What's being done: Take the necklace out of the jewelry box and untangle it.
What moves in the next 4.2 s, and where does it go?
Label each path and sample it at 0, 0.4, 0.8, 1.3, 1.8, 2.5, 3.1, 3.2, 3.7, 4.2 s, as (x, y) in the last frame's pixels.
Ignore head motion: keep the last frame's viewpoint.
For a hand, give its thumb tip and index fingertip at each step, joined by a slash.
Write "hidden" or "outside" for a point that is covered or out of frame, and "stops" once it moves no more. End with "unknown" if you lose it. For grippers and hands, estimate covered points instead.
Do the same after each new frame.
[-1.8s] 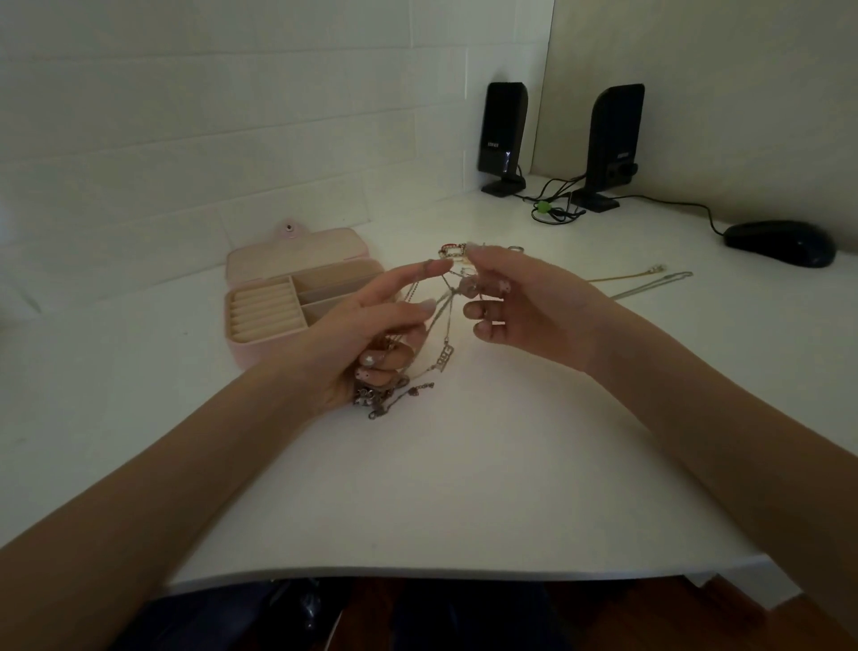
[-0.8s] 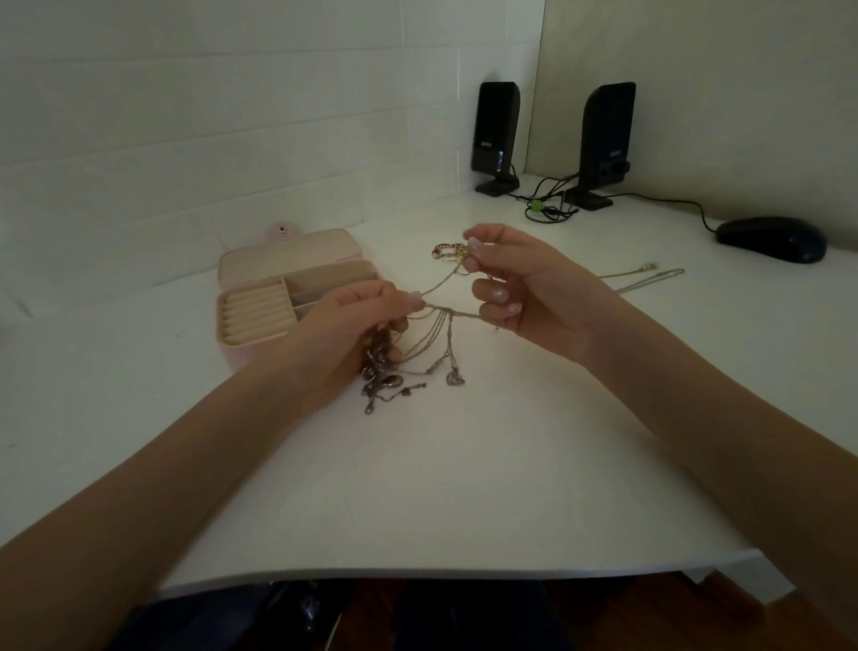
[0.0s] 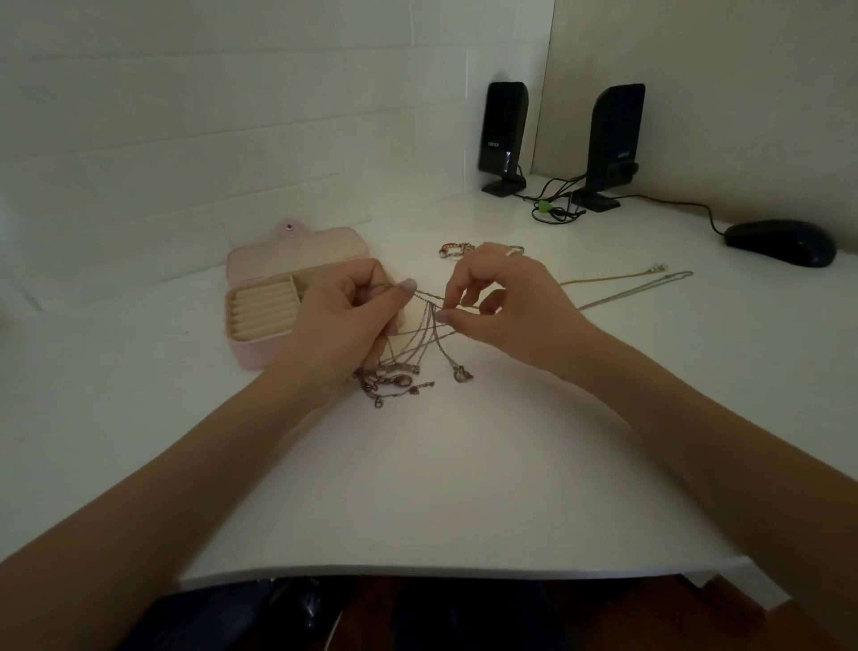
tangled bunch of silver necklaces: (406, 360) (403, 362) (394, 351) (382, 352) (386, 343) (431, 360) (364, 327) (372, 341) (408, 355) (427, 352)
left hand: (410, 278)/(389, 307) (409, 278)/(394, 311) (388, 289)/(394, 301) (345, 251)/(346, 285) (330, 266)/(342, 267) (441, 319)/(450, 342) (376, 242)/(398, 286) (383, 248)/(414, 283) (388, 266)/(425, 286) (433, 324)/(428, 303)
right hand: (434, 317)/(446, 310) (423, 311)/(432, 314) (482, 233)/(486, 249) (493, 222)/(475, 230) (509, 215)/(476, 190) (499, 225)/(451, 181) (517, 254)/(486, 254) (497, 276)/(474, 279) (411, 353)/(423, 324) (425, 312)/(430, 305)

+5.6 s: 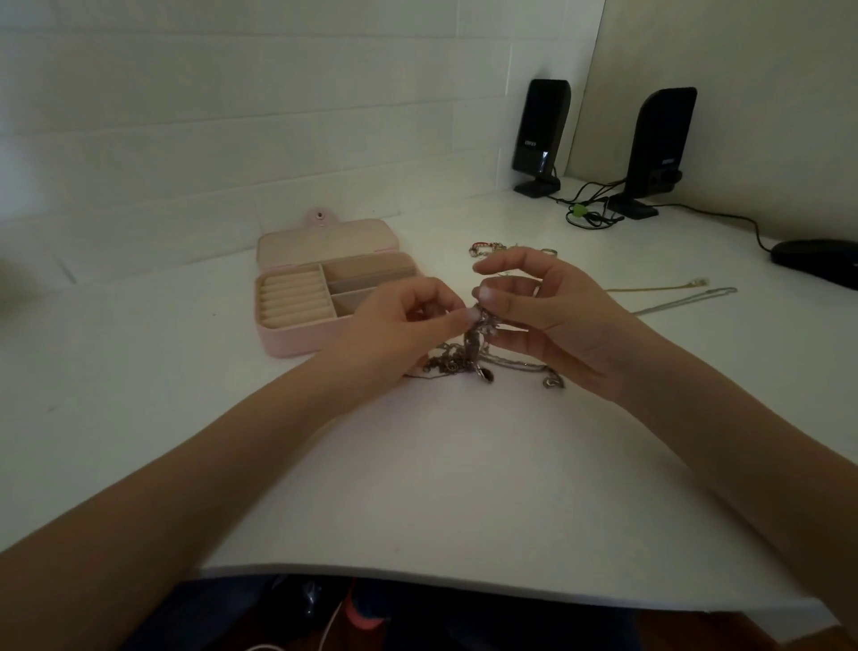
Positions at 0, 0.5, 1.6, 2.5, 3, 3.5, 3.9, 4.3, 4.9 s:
tangled bunch of silver necklaces: (472, 349) (439, 349) (449, 349) (474, 340) (450, 337) (453, 338) (454, 342) (449, 350) (443, 358)
left hand: (477, 312)/(468, 319) (437, 275)/(436, 291) (427, 274)/(430, 286) (482, 354)/(475, 350) (459, 300)/(462, 319) (435, 306)/(433, 298) (451, 318)/(453, 315) (487, 322)/(429, 306) (430, 271)/(424, 287)
right hand: (480, 299)/(474, 271) (452, 358)/(443, 317) (459, 312)/(471, 302) (488, 281)/(494, 271) (452, 335)/(465, 321) (475, 289)/(478, 292) (483, 280)/(471, 263) (476, 287)/(463, 254) (482, 307)/(454, 278)

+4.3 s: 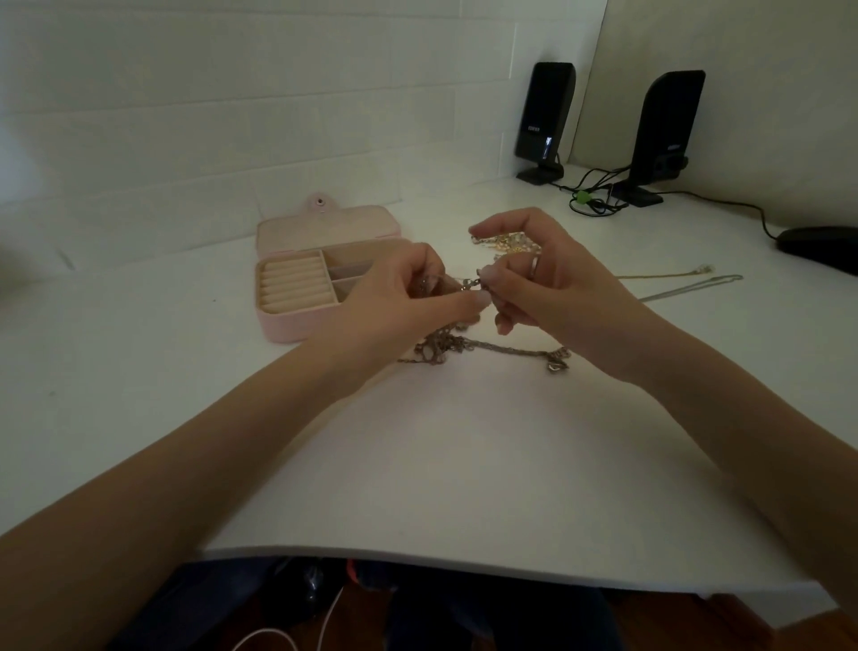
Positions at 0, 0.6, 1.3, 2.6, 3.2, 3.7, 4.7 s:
tangled bunch of silver necklaces: (452, 336) (446, 344) (448, 337) (462, 355) (462, 336) (428, 345) (422, 312)
left hand: (490, 307)/(431, 290) (432, 255)/(426, 271) (424, 252)/(431, 278) (508, 299)/(499, 297) (439, 249)/(438, 260) (456, 265)/(443, 276) (428, 258)/(433, 267)
right hand: (479, 272)/(466, 238) (485, 292)/(457, 263) (543, 223)/(538, 206) (506, 235)/(503, 221) (487, 273)/(466, 269) (563, 226)/(577, 240) (626, 217)/(655, 231)

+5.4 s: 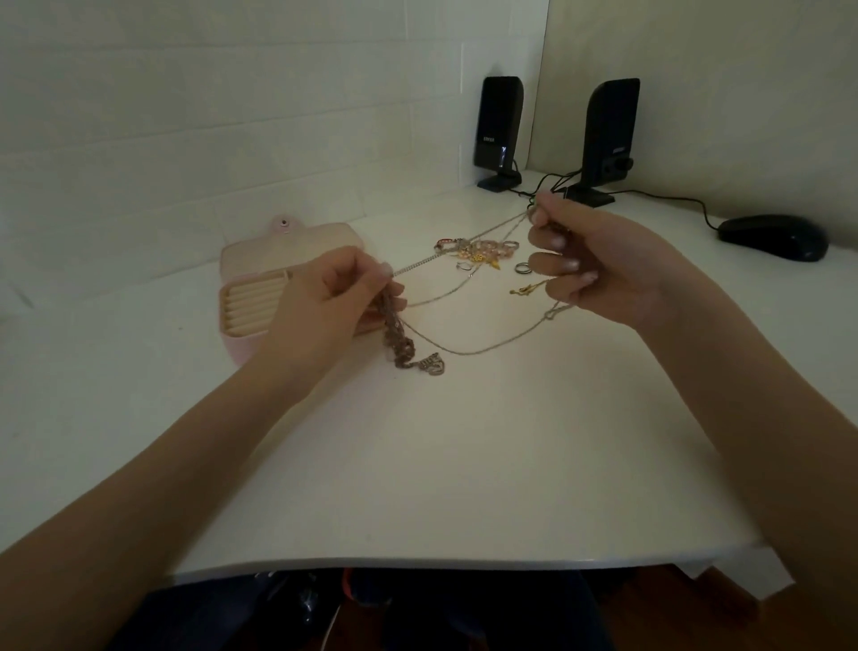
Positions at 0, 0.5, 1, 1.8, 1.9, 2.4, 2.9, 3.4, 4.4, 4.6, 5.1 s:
tangled bunch of silver necklaces: (397, 325) (376, 315) (418, 301) (407, 278) (400, 279) (395, 332) (427, 353) (392, 324) (425, 376) (420, 375) (411, 363)
left hand: (384, 266)/(384, 290) (360, 244)/(368, 282) (392, 311)/(391, 314) (372, 297)/(368, 287) (371, 298)/(367, 289) (325, 297)/(332, 264) (444, 376)/(436, 352) (387, 310)/(412, 315) (418, 376)/(407, 348) (437, 344)/(424, 327) (415, 309)/(416, 311)
right hand: (536, 195)/(545, 226) (540, 195)/(513, 212) (552, 212)/(512, 207) (580, 194)/(546, 189) (571, 203)/(537, 194) (564, 239)/(529, 219) (542, 204)/(504, 191) (551, 202)/(512, 199) (535, 363)/(528, 347) (431, 347)/(429, 333) (422, 331)/(426, 332)

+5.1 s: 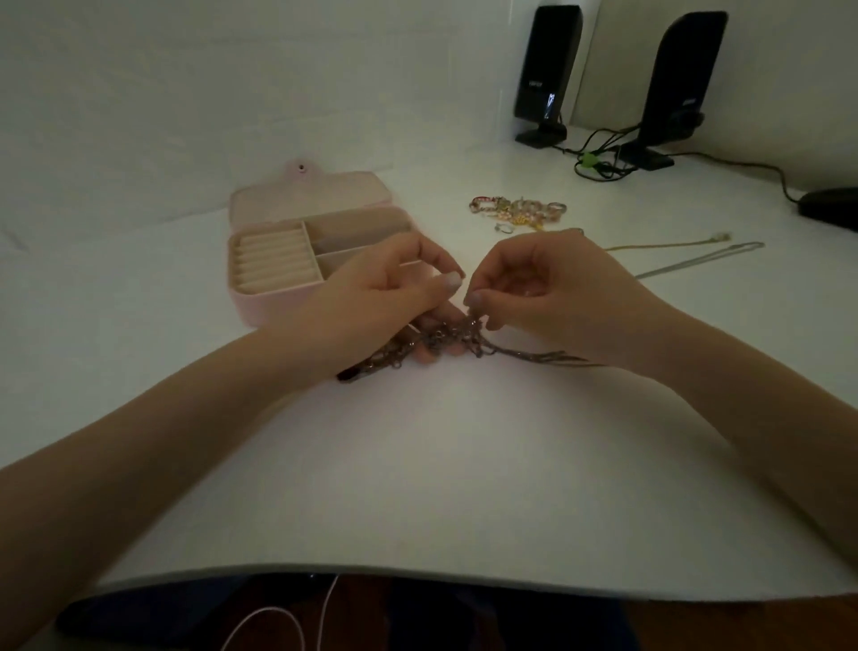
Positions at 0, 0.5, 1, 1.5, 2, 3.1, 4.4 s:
tangled bunch of silver necklaces: (449, 337) (447, 316) (458, 311) (468, 314) (462, 316) (453, 307) (460, 324)
left hand: (458, 274)/(458, 277) (455, 295)/(445, 262) (460, 327)/(466, 300) (473, 306)/(458, 305) (458, 315)/(453, 317) (451, 278)/(450, 296) (459, 311)/(459, 319)
right hand: (464, 300)/(467, 303) (458, 319)/(462, 321) (468, 291)/(470, 303) (468, 292)/(465, 306) (475, 263)/(488, 291) (477, 254)/(470, 294) (462, 275)/(466, 298)

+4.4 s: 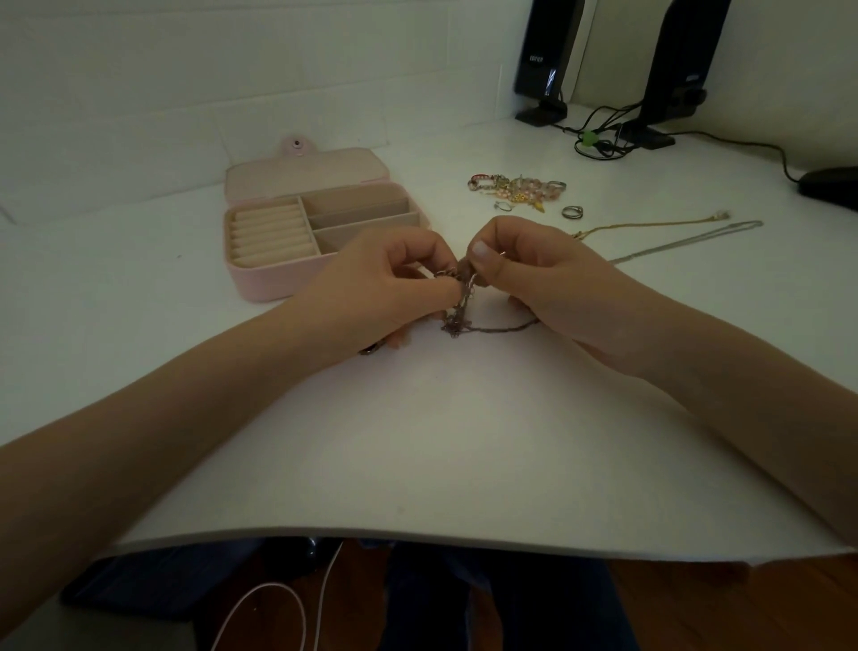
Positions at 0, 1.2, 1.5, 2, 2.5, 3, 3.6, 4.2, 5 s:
tangled bunch of silver necklaces: (459, 298) (456, 286) (459, 286) (437, 286) (447, 279) (439, 277) (441, 272) (445, 282) (462, 273)
left hand: (458, 286)/(457, 292) (453, 274)/(443, 278) (445, 273)/(443, 276) (421, 247)/(424, 249) (425, 257)/(419, 256) (436, 237)/(439, 264) (451, 233)/(455, 260) (449, 219)/(448, 262) (468, 286)/(450, 257)
right hand: (461, 249)/(465, 272) (475, 245)/(476, 253) (477, 241)/(486, 233) (461, 252)/(457, 263) (470, 251)/(468, 264) (463, 249)/(520, 260) (462, 243)/(544, 248) (464, 245)/(529, 251) (470, 252)/(524, 248)

